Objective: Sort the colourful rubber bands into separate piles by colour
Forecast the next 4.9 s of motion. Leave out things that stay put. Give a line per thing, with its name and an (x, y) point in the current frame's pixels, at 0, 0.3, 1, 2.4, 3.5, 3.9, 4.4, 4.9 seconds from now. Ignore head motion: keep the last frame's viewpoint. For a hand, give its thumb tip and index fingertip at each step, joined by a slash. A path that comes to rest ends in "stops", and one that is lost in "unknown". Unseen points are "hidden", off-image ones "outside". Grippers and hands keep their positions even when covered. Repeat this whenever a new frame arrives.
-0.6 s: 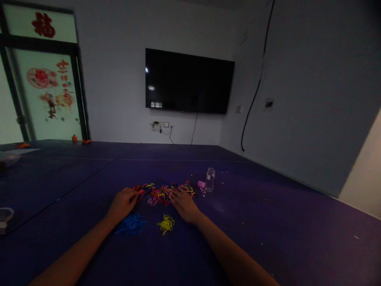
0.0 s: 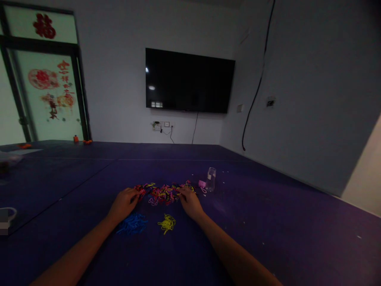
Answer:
yellow rubber band: (179, 194) (180, 193) (167, 212) hidden hidden hidden hidden hidden
yellow rubber band: hidden hidden hidden hidden (182, 191) (182, 192) (166, 211) hidden
right hand: (181, 196)/(174, 191) (183, 194)/(179, 193) (171, 211)/(167, 216) (182, 199)/(176, 198) (183, 193)/(178, 193) (184, 191)/(181, 192) (167, 206)/(169, 213) (186, 186)/(179, 194)

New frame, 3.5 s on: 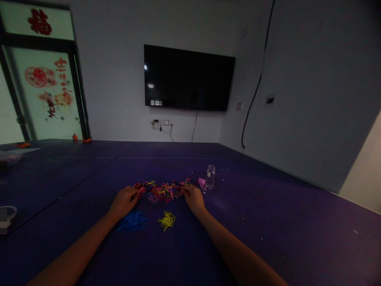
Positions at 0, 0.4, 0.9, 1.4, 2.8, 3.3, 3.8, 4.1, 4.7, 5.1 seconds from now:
yellow rubber band: (182, 189) (182, 189) (166, 209) hidden hidden hidden hidden hidden hidden hidden
yellow rubber band: hidden hidden hidden hidden hidden hidden hidden hidden (183, 189) (168, 200)
right hand: (183, 191)/(178, 190) (184, 189)/(181, 189) (166, 203)/(169, 210) (185, 184)/(179, 192) (181, 190)/(179, 192) (184, 194)/(180, 194) (184, 195)/(181, 194) (181, 195)/(180, 195) (185, 187)/(182, 188) (172, 199)/(168, 202)

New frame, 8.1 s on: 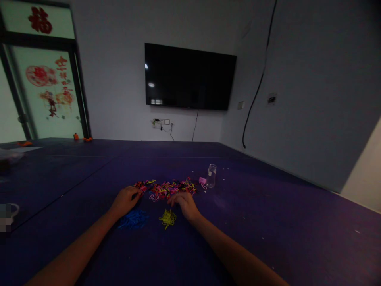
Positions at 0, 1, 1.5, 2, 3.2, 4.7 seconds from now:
left hand: (141, 194)/(143, 197) (141, 194)/(143, 197) (141, 194)/(143, 197) (141, 194)/(143, 197) (140, 192)/(143, 194) (160, 191)/(164, 192)
right hand: (175, 200)/(168, 208) (172, 201)/(167, 200) (170, 203)/(165, 200) (171, 203)/(166, 197) (181, 188)/(178, 193) (181, 194)/(175, 187)

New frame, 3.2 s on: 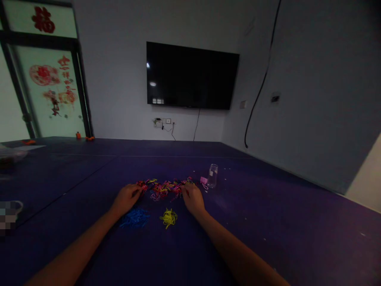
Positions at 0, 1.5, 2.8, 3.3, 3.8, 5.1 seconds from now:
yellow rubber band: hidden hidden (168, 186) (165, 188) hidden (168, 211)
left hand: (141, 191)/(144, 193) (161, 190)/(165, 191) (163, 188)/(167, 187) (161, 189)/(164, 190) (161, 190)/(163, 193) (164, 210)/(169, 212)
right hand: (182, 188)/(179, 192) (182, 194)/(176, 186) stops

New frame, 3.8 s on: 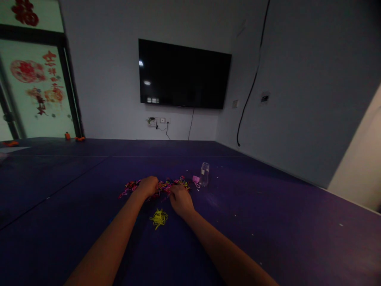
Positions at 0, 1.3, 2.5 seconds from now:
left hand: (153, 190)/(156, 193) (155, 210)/(160, 212) (153, 189)/(156, 193)

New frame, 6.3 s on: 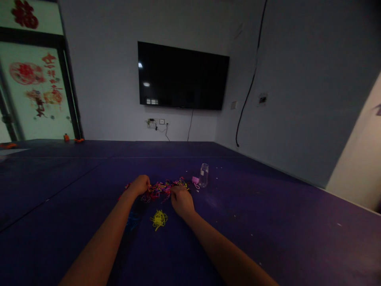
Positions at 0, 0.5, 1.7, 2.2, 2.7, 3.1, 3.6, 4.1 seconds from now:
yellow rubber band: hidden hidden (163, 183) (161, 184) (165, 204) (160, 213) hidden hidden
left hand: (145, 188)/(149, 189) (148, 191)/(151, 194) (161, 185)/(162, 189) (158, 185)/(159, 188) (159, 205)/(161, 207) (159, 210)/(160, 209) (144, 179)/(142, 180) (141, 172)/(139, 174)

